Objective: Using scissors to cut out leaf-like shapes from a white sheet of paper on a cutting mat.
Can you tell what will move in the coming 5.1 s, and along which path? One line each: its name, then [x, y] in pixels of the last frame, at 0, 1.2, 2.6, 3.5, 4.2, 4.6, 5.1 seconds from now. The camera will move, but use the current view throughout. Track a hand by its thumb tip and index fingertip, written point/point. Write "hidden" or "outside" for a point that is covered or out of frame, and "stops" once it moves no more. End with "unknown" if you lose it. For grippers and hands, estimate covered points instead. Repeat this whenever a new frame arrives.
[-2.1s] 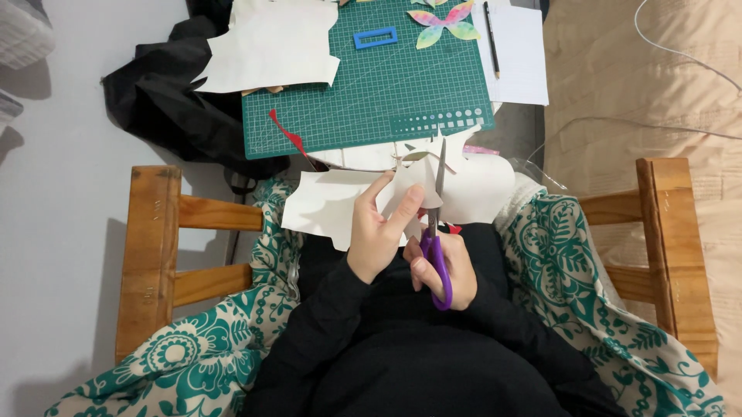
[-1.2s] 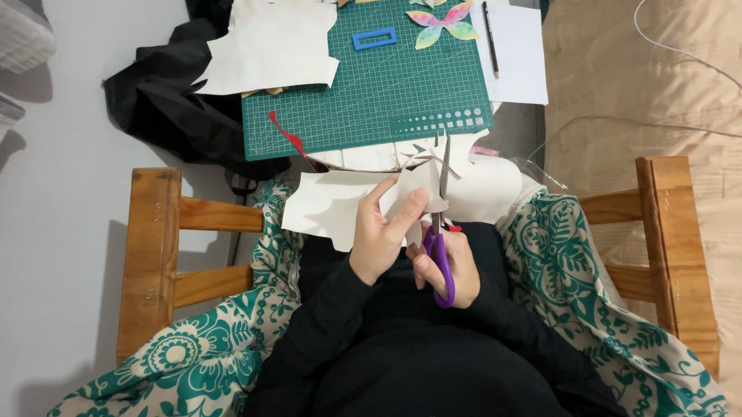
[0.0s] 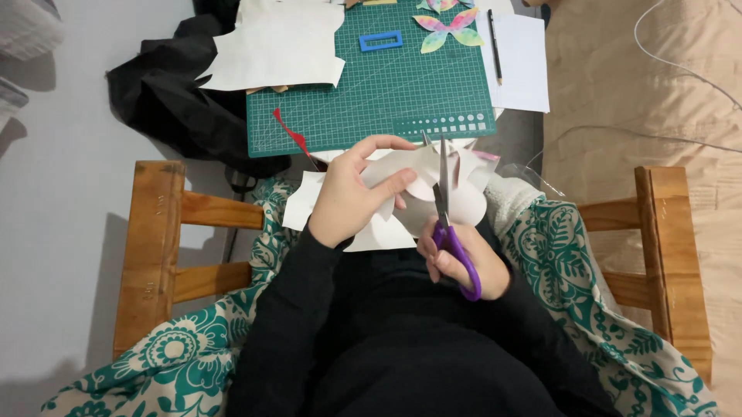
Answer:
purple-handled scissors: [446, 222] [455, 233] [456, 235] [457, 235] [456, 232] [444, 228] [442, 235]
white paper piece with leaf shapes: [406, 176] [401, 183] [406, 196] [408, 199] [407, 196] [412, 197] [415, 221]
jagged white paper sheet: [464, 189] [447, 197] [433, 221] [431, 224] [434, 222] [457, 199] [463, 203]
left hand: [419, 175]/[414, 146] [409, 192]/[409, 132] [416, 204]/[423, 129] [418, 207]/[427, 133] [422, 203]/[423, 144] [418, 192]/[410, 198] [426, 206]/[418, 214]
right hand: [432, 257]/[429, 260] [440, 276]/[454, 258] [448, 282]/[468, 265] [449, 285]/[468, 264] [444, 279]/[465, 265] [430, 276]/[435, 271] [445, 273]/[414, 269]

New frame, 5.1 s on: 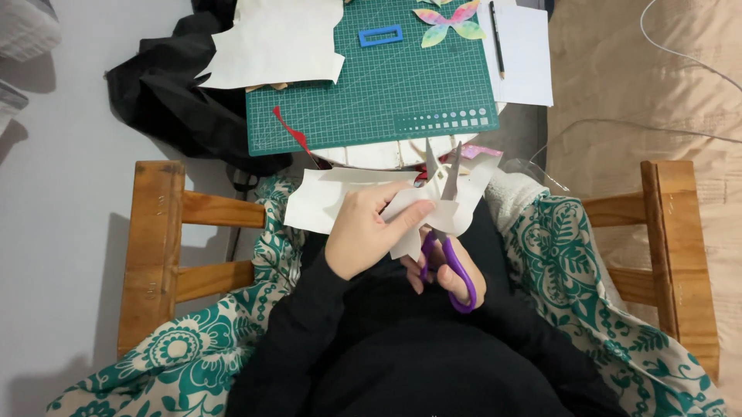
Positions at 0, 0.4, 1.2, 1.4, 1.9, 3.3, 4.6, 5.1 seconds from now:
purple-handled scissors: [443, 232] [442, 232] [441, 233] [441, 233] [442, 233] [449, 106] [454, 218] [432, 238]
white paper piece with leaf shapes: [415, 218] [415, 221] [413, 223] [413, 224] [406, 221] [388, 145] [393, 150] [393, 162]
jagged white paper sheet: [464, 199] [467, 202] [469, 201] [473, 205] [469, 206] [421, 95] [415, 102] [415, 102]
left hand: [426, 203]/[418, 210] [429, 202]/[425, 201] [424, 207]/[422, 210] [420, 203]/[417, 214] [420, 204]/[412, 219] [401, 147]/[394, 139] [403, 185]/[392, 192] [406, 197]/[386, 206]
right hand: [445, 270]/[415, 266] [434, 267]/[416, 268] [427, 273]/[425, 275] [426, 270]/[427, 275] [422, 270]/[434, 276] [422, 124]/[418, 132] [438, 255]/[431, 244] [414, 290]/[419, 264]

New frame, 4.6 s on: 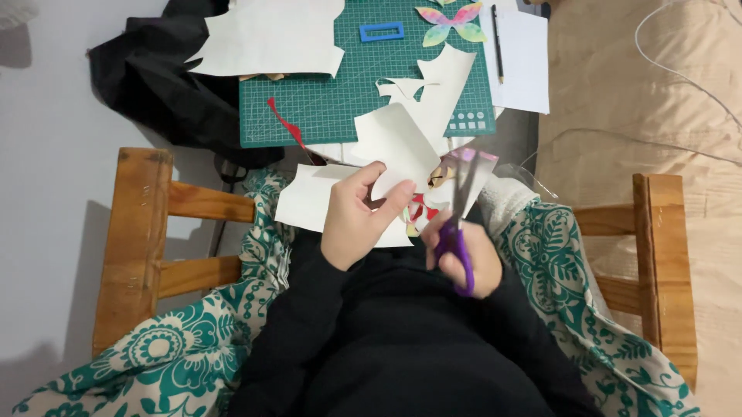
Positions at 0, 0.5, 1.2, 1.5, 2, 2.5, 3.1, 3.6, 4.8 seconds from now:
purple-handled scissors: [456, 222] [432, 242] [436, 244] [437, 244] [439, 244] [439, 243] [442, 239] [443, 236] [452, 228]
white paper piece with leaf shapes: [398, 151] [398, 163] [403, 166] [402, 167] [409, 173] [409, 173] [407, 180] [407, 178] [412, 197]
left hand: [407, 187]/[395, 193] [410, 200]/[389, 208] [414, 204]/[393, 214] [420, 204]/[400, 215] [417, 212]/[398, 223] [420, 211]/[407, 219] [432, 198]/[420, 200] [433, 199]/[425, 197] [441, 202]/[433, 200]
right hand: [440, 260]/[430, 248] [413, 294]/[417, 268] [417, 290]/[423, 271] [417, 291]/[427, 275] [415, 290]/[425, 270] [415, 287]/[428, 272] [418, 283]/[425, 264] [420, 279]/[426, 263] [421, 264]/[430, 261]

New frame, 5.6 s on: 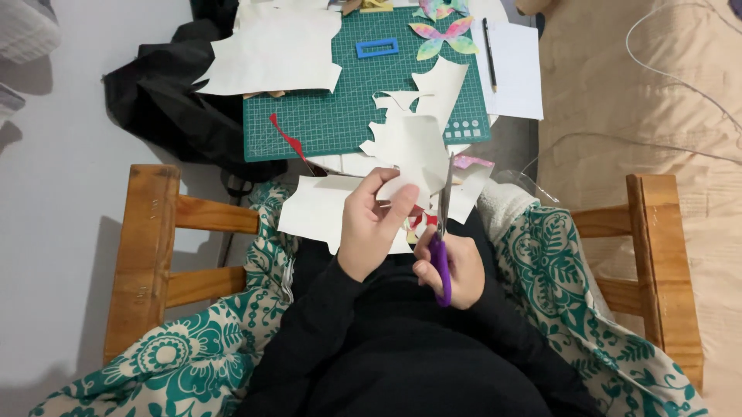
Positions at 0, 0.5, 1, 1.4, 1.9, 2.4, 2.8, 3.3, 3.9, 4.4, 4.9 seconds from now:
white paper piece with leaf shapes: [415, 160] [427, 169] [433, 173] [433, 173] [432, 176] [435, 171] [439, 187] [435, 184] [436, 195] stops
left hand: [412, 192]/[404, 182] [412, 194]/[393, 151] [410, 199]/[400, 154] [412, 199]/[403, 156] [411, 201]/[401, 153] [421, 207]/[409, 204] [428, 204]/[418, 225] [424, 203]/[402, 229] [428, 208]/[401, 233] stops
right hand: [409, 263]/[420, 264] [419, 281]/[423, 263] [423, 285]/[425, 266] [424, 282]/[425, 267] [422, 286]/[434, 275] [416, 281]/[429, 274] [417, 277]/[425, 265] [418, 281]/[432, 272] [421, 277]/[430, 266] [422, 282]/[438, 272] [422, 278]/[434, 266]

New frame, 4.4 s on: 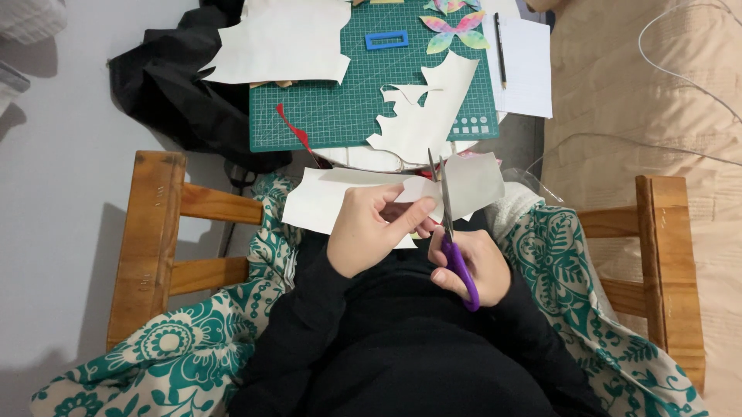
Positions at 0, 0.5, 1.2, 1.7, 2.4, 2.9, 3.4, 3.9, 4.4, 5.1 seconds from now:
left hand: [436, 204]/[408, 228] [436, 202]/[406, 227] [435, 206]/[404, 230] [429, 190]/[426, 184] [435, 202]/[431, 200] [435, 203]/[430, 201] [434, 197]/[423, 187] [435, 204]/[424, 201] [437, 203]/[426, 208] [436, 196]/[426, 203]
right hand: [429, 278]/[444, 269] [429, 274]/[441, 263] [430, 275]/[445, 267] [426, 275]/[443, 266] [423, 277]/[426, 269] [421, 272]/[429, 267] stops

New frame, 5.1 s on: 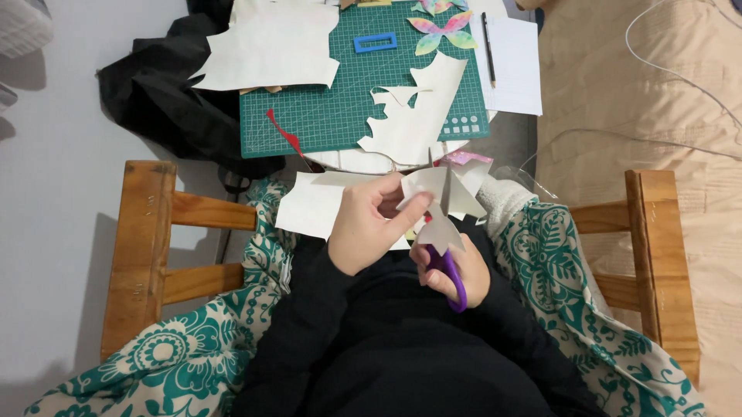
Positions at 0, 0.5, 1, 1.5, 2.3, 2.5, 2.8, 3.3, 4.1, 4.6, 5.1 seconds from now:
white paper piece with leaf shapes: [434, 204] [439, 202] [442, 204] [438, 204] [435, 210] [435, 211] [433, 213] [432, 218] [425, 227] [419, 229] [414, 230]
left hand: [425, 198]/[416, 205] [433, 199]/[424, 197] [428, 197]/[423, 203] [428, 197]/[425, 201] [426, 198]/[419, 211] [428, 196]/[421, 210] [425, 198]/[419, 211] [425, 201]/[415, 219] [423, 212]/[408, 229] [420, 213]/[403, 230] [420, 211]/[407, 225]
right hand: [424, 277]/[425, 267] [424, 270]/[420, 265] [429, 270]/[420, 261] [426, 269]/[423, 266] [423, 271]/[420, 264] [421, 270]/[421, 266] [421, 275]/[425, 271] [422, 274]/[426, 269] [418, 273]/[428, 283] [419, 276]/[436, 286] [418, 272]/[437, 284]

